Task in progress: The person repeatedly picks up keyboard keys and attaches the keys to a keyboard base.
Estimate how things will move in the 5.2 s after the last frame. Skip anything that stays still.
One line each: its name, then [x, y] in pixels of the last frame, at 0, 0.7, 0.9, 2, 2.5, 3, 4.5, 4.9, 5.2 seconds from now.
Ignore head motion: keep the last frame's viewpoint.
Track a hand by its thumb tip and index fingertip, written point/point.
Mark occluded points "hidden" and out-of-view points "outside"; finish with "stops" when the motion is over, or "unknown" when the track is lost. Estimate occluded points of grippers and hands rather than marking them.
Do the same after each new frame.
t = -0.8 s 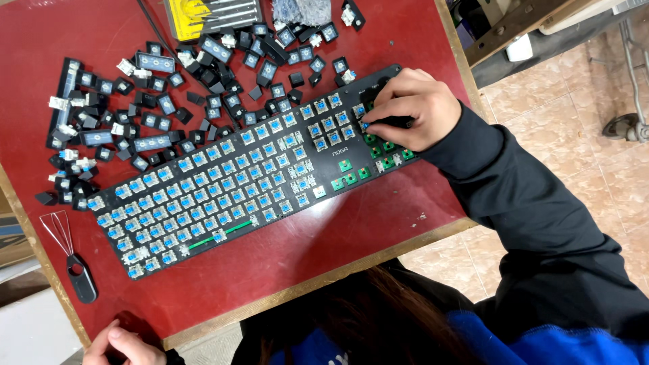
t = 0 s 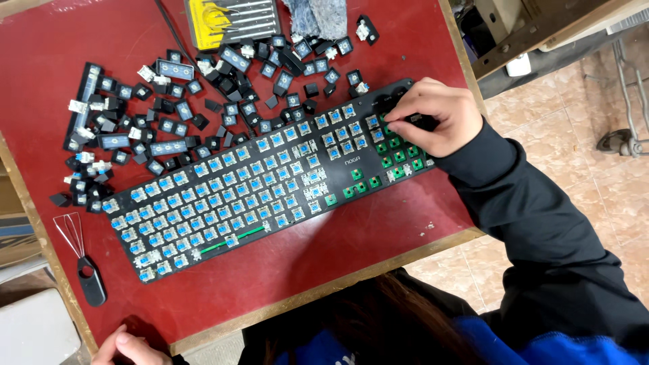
blue and white keyboard switch: [362, 88] [358, 85] [375, 75] [390, 116] [385, 115] [386, 115] [384, 111] [386, 116] [386, 116]
right hand: [388, 122]/[388, 119] [362, 89]/[363, 83] [378, 82]/[368, 77] [389, 116]/[387, 110] [390, 111]/[380, 107] [386, 117]/[383, 111] [385, 110]/[386, 105] [421, 86]/[425, 88] [438, 86]/[441, 88]

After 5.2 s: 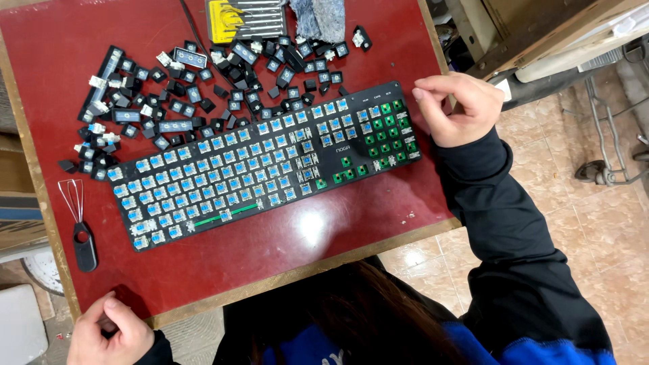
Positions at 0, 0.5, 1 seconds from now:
right hand: [418, 83]/[420, 85] [414, 89]/[417, 91] [412, 96]/[415, 99]

